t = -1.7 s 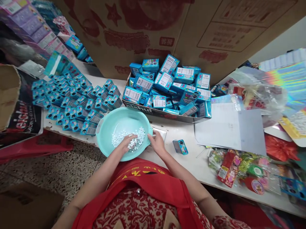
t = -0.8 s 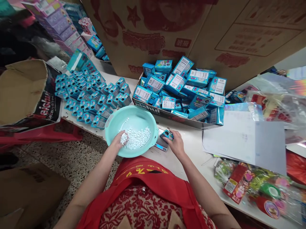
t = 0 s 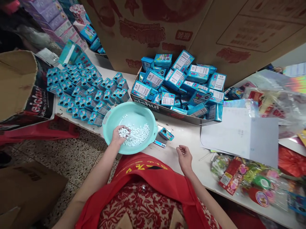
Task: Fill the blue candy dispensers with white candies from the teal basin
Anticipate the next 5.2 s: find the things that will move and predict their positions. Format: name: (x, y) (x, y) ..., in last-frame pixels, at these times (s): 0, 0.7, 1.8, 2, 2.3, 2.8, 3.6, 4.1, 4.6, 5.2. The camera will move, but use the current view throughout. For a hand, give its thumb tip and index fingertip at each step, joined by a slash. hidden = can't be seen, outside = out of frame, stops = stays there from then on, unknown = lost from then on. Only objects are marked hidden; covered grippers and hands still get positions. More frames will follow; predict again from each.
blue candy dispenser: (166, 134) (168, 134) (141, 134) (147, 133) (162, 132) (165, 133) stops
left hand: (123, 126)/(124, 127) (127, 125)/(127, 129) (122, 115)/(125, 123) (130, 124)/(127, 126) (131, 134)/(130, 131) (153, 126)/(154, 126) (118, 137)/(114, 132) (108, 135)/(103, 131) (106, 138)/(100, 135) (139, 141)/(139, 137)
right hand: (178, 147)/(179, 147) (167, 136)/(172, 132) (138, 137)/(141, 131) (145, 136)/(148, 130) (160, 135)/(164, 129) (165, 135)/(168, 130) (174, 138)/(180, 134) (178, 140)/(181, 139) (173, 141)/(176, 138) (166, 143)/(172, 135)

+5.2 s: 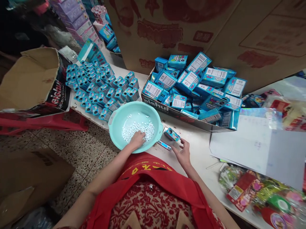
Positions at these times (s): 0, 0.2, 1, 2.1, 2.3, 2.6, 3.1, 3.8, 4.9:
blue candy dispenser: (173, 135) (173, 135) (153, 135) (176, 136) (173, 137) (172, 137) (172, 137) (172, 137) (137, 129)
left hand: (145, 140)/(146, 136) (141, 142)/(142, 141) (133, 114)/(136, 126) (135, 137)/(136, 138) (136, 137)/(136, 138) (136, 137)/(136, 138) (137, 138)/(137, 139) (138, 138)/(137, 139) (131, 131)/(130, 125)
right hand: (173, 146)/(180, 138) (171, 144)/(179, 136) (152, 139)/(155, 132) (174, 138)/(178, 135) (172, 140)/(177, 136) (184, 141)/(185, 138) (183, 142)/(183, 140) (172, 141)/(177, 137) (140, 136)/(142, 127)

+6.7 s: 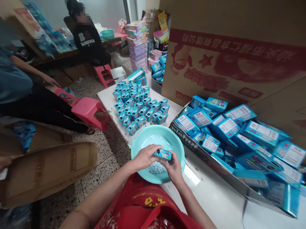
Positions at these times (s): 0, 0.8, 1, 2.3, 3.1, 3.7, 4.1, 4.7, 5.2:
blue candy dispenser: (163, 155) (124, 125) (125, 125) (128, 121) stops
blue candy dispenser: hidden hidden hidden (174, 157) (176, 156) (182, 151) (169, 158) (160, 158) (161, 158)
handful of white candies: hidden hidden hidden hidden hidden (154, 156) (151, 151) (157, 151) (158, 150)
left hand: (158, 159)/(163, 147) (131, 130)/(121, 123) unknown
right hand: (161, 159)/(165, 152) (187, 161)/(189, 160) (192, 147)/(194, 144) (172, 158)/(180, 156) (176, 157)/(183, 155) (182, 157)/(188, 151) (171, 159)/(174, 151) (157, 158)/(160, 154) (158, 157)/(160, 152)

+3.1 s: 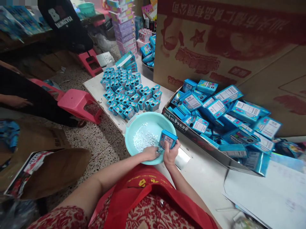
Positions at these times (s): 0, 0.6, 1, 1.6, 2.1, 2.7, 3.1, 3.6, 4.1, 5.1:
blue candy dispenser: (168, 140) (173, 134) (161, 142) (153, 143) (154, 143) (154, 142) (169, 139) (168, 139) (169, 140) (152, 139)
handful of white candies: hidden (147, 142) (143, 138) (149, 136) (150, 136) (151, 137) hidden hidden hidden hidden
left hand: (159, 154)/(158, 153) (150, 135)/(152, 139) (146, 130)/(147, 133) (150, 125)/(150, 130) (151, 125)/(151, 129) (154, 127)/(154, 131) (152, 138)/(152, 138) (154, 158)/(151, 156) (148, 147)/(143, 148) (149, 123)/(150, 129)
right hand: (167, 140)/(175, 138) (172, 140)/(178, 134) (163, 142)/(166, 135) (150, 143)/(152, 139) (150, 142)/(153, 138) (151, 142)/(152, 138) (167, 139)/(171, 135) (167, 138)/(172, 135) (166, 137)/(171, 134) (151, 142)/(152, 137)

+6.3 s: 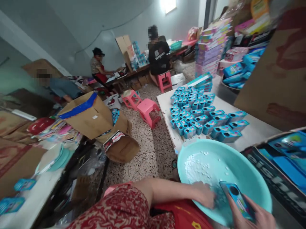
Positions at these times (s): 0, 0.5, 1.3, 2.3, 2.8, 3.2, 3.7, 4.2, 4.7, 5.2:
blue candy dispenser: (238, 202) (235, 191) (215, 177) outside outside outside outside outside outside outside
left hand: (215, 209)/(214, 200) (210, 164)/(209, 171) (226, 156)/(220, 162) (210, 177)/(211, 174) (206, 178)/(206, 176) (204, 179)/(204, 179) (205, 178)/(205, 180) stops
right hand: (228, 193)/(245, 191) (231, 188)/(239, 185) (218, 181)/(219, 175) outside outside outside outside outside outside outside

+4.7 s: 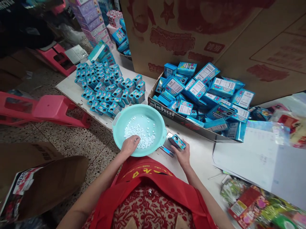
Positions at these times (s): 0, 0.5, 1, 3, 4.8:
blue candy dispenser: (177, 142) (179, 140) (142, 134) hidden (101, 117)
blue candy dispenser: hidden hidden hidden (174, 88) (155, 124)
left hand: (139, 139)/(140, 139) (139, 139)/(141, 139) (144, 140)/(145, 130) unknown
right hand: (173, 145)/(181, 140) (177, 142)/(181, 142) (143, 140)/(146, 134) (173, 93)/(180, 86) (156, 126)/(157, 123)

